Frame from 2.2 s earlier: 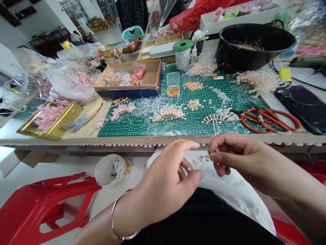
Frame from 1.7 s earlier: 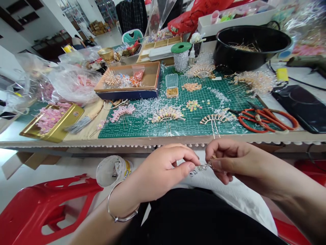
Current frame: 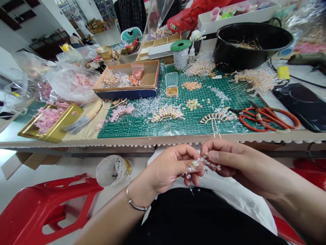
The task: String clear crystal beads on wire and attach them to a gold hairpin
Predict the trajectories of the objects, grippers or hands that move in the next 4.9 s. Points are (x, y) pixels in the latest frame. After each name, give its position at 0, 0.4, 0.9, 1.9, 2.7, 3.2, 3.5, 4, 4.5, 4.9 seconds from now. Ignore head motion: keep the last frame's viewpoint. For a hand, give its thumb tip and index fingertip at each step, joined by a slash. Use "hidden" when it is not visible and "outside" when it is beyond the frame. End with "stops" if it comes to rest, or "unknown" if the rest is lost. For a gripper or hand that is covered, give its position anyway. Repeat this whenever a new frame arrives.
clear crystal bead spray on wire: (201, 164) (200, 164) (199, 164) (208, 162) (209, 165) (215, 166) (236, 169) (255, 184) (273, 184) (257, 188)
left hand: (210, 166)/(197, 164) (207, 163)/(196, 164) (192, 167)/(194, 173) (195, 167)/(197, 174) (190, 166)/(193, 174) (199, 168)/(203, 171) (201, 162)/(199, 169) (199, 155)/(202, 164) (189, 139)/(191, 142) (227, 147)/(222, 148)
right hand: (205, 153)/(202, 158) (218, 164)/(208, 154) (193, 173)/(191, 157) (205, 166)/(203, 163) (212, 169)/(202, 159) (209, 165)/(198, 156) (219, 170)/(212, 169) (225, 160)/(233, 175) (250, 142)/(250, 160) (236, 154)/(232, 166)

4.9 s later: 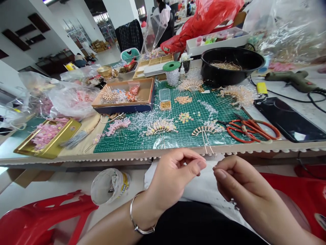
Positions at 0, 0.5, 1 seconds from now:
clear crystal bead spray on wire: (234, 202) (233, 199) (231, 194)
left hand: (207, 163)/(204, 163) (208, 159)/(197, 165) (194, 167)/(197, 169)
right hand: (216, 169)/(216, 180) (217, 163)/(223, 179) (209, 153)/(213, 168)

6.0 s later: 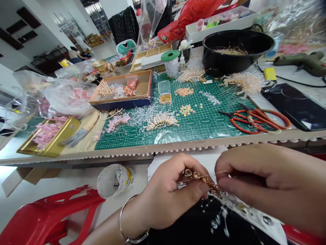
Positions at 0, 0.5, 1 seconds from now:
clear crystal bead spray on wire: (235, 208) (221, 200) (218, 196)
gold fan-shaped hairpin: (203, 182) (196, 175) (191, 173)
left hand: (212, 189)/(205, 184) (213, 175)/(197, 169) (208, 178)/(193, 164)
right hand: (217, 177)/(228, 195) (207, 173)/(223, 186) (208, 166)/(219, 181)

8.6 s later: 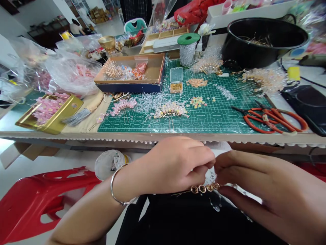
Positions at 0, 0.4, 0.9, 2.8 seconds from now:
clear crystal bead spray on wire: (216, 187) (220, 195) (221, 191) (226, 174)
gold fan-shaped hairpin: (205, 189) (202, 184) (207, 184) (214, 164)
left hand: (205, 167)/(205, 174) (201, 164)/(197, 176) (202, 165)/(204, 171) (223, 151)/(223, 161)
right hand: (223, 178)/(215, 187) (214, 182)/(215, 188) (220, 178)/(220, 188) (215, 161)/(216, 165)

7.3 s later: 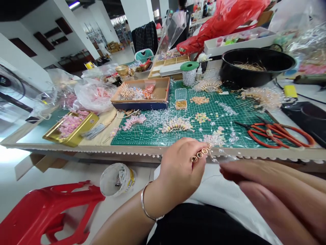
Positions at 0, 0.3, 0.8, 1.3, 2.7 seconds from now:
clear crystal bead spray on wire: (216, 140) (213, 136) (206, 136) (210, 137) (215, 136)
gold fan-shaped hairpin: (202, 153) (208, 157) (200, 154) (191, 146) (199, 158)
left hand: (206, 154)/(210, 149) (204, 155)/(207, 145) (196, 151)/(202, 144) (200, 147)/(204, 141) (202, 157)/(209, 147)
right hand: (234, 184)/(216, 166) (205, 156)/(202, 161) (208, 149)/(214, 159) (212, 156)/(208, 167) (211, 145)/(216, 159)

